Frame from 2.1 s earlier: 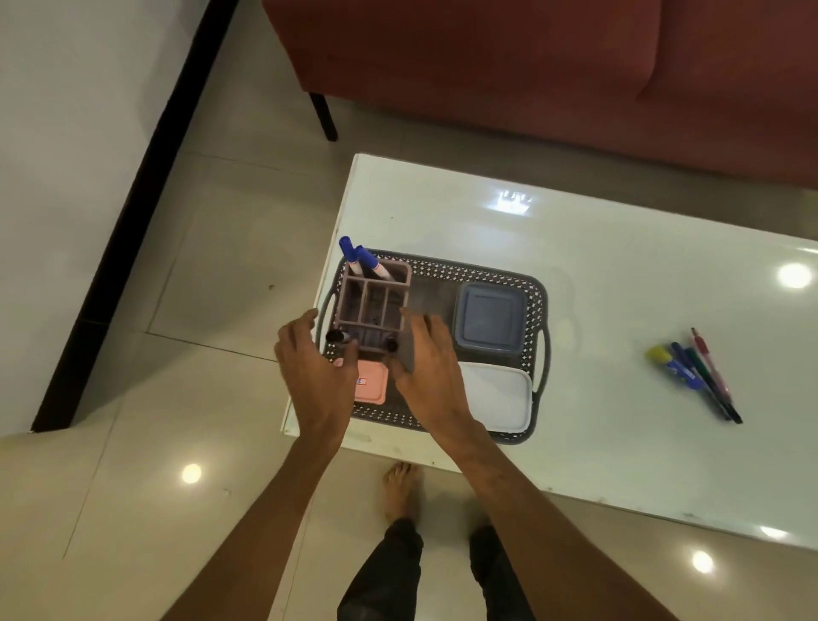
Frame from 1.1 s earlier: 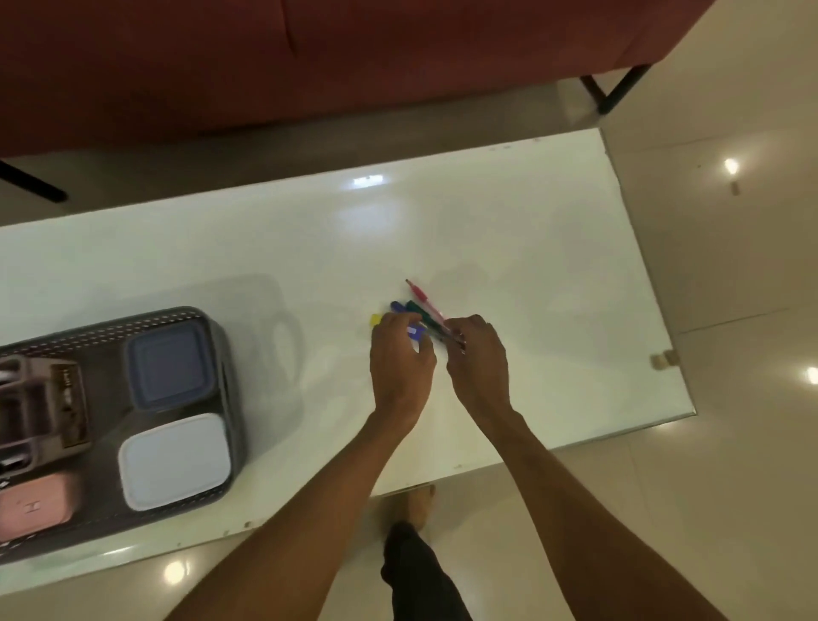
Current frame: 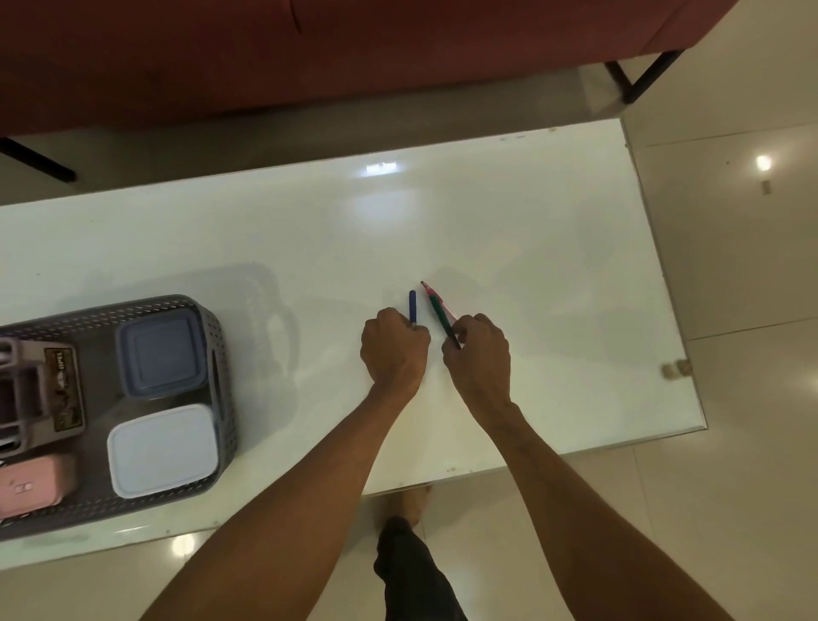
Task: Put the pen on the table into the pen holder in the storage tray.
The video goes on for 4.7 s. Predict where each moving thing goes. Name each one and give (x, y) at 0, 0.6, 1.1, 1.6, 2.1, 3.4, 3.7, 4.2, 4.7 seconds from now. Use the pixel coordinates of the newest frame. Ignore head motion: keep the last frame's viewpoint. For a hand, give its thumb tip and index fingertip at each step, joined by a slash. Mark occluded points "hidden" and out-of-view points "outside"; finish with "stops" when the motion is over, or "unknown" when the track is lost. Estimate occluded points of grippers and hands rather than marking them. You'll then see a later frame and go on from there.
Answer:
blue pen: (413, 320) (246, 361) outside outside outside outside stops
dark green pen: (445, 321) (290, 336) outside outside outside outside stops
red pen: (440, 302) (440, 302) (440, 302) (440, 302) (440, 302) (440, 302) (446, 309) (378, 300) (173, 317)
blue glue stick with yellow cap: (384, 335) (384, 335) (384, 335) (384, 335) (384, 335) (384, 335) (365, 337) (303, 331) (80, 361)
left hand: (418, 323)/(403, 324) (257, 356)/(246, 355) outside outside outside (363, 343)/(342, 332) (372, 347)/(351, 339) (287, 335)/(274, 328) outside
right hand: (454, 340)/(456, 339) (292, 348)/(289, 336) outside outside outside (426, 329)/(431, 305) (451, 328)/(458, 310) (360, 320)/(365, 312) (51, 365)/(42, 355)

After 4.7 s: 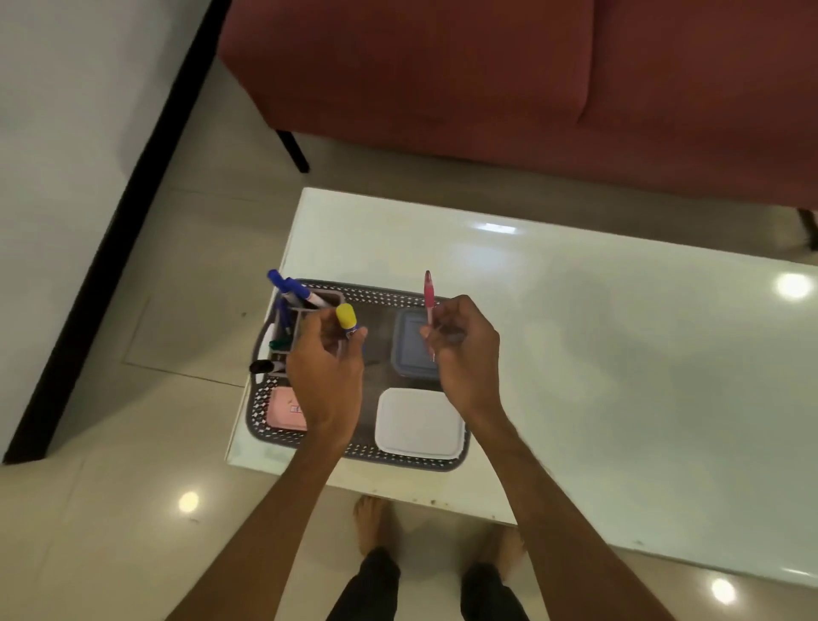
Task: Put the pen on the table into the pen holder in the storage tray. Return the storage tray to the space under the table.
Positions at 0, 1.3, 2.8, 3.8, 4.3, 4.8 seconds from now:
red pen: (431, 315) (348, 308) (341, 354) stops
blue glue stick with yellow cap: (348, 324) hidden (360, 337) stops
gray perforated storage tray: (367, 375) (367, 375) (363, 370) (317, 530) outside (322, 613)
left hand: (365, 328)/(347, 311) (263, 329)/(251, 315) (246, 337)/(267, 331) (163, 501)/(214, 474) outside (230, 595)/(257, 574)
right hand: (425, 332)/(434, 324) (304, 322)/(303, 311) (477, 368)/(469, 370) (477, 540)/(462, 498) outside outside

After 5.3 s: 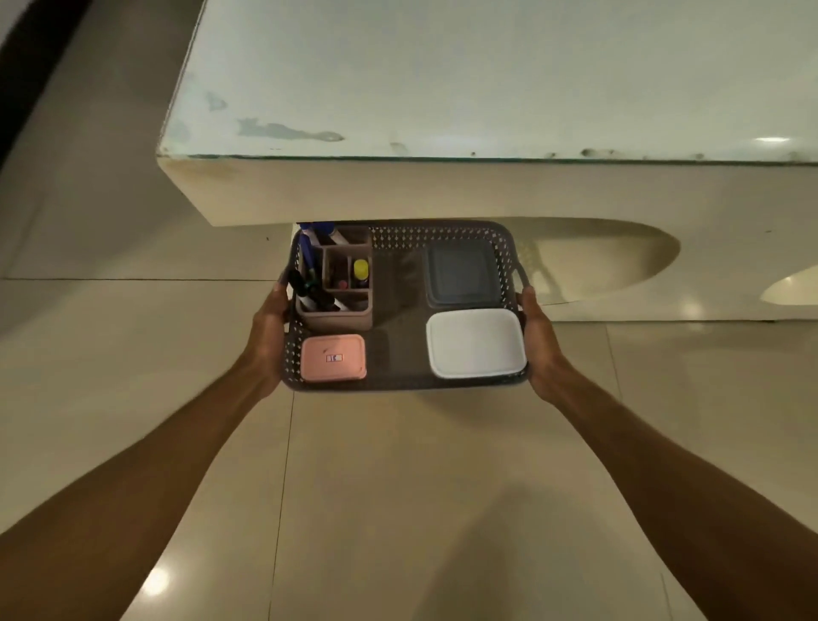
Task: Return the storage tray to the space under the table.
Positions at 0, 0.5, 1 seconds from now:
gray perforated storage tray: (404, 306) (412, 262) (413, 242)
left hand: (291, 280)/(312, 288) (294, 263)/(298, 259) (302, 252)/(339, 248)
right hand: (526, 285)/(493, 300) (522, 265)/(508, 277) (520, 252)/(502, 256)

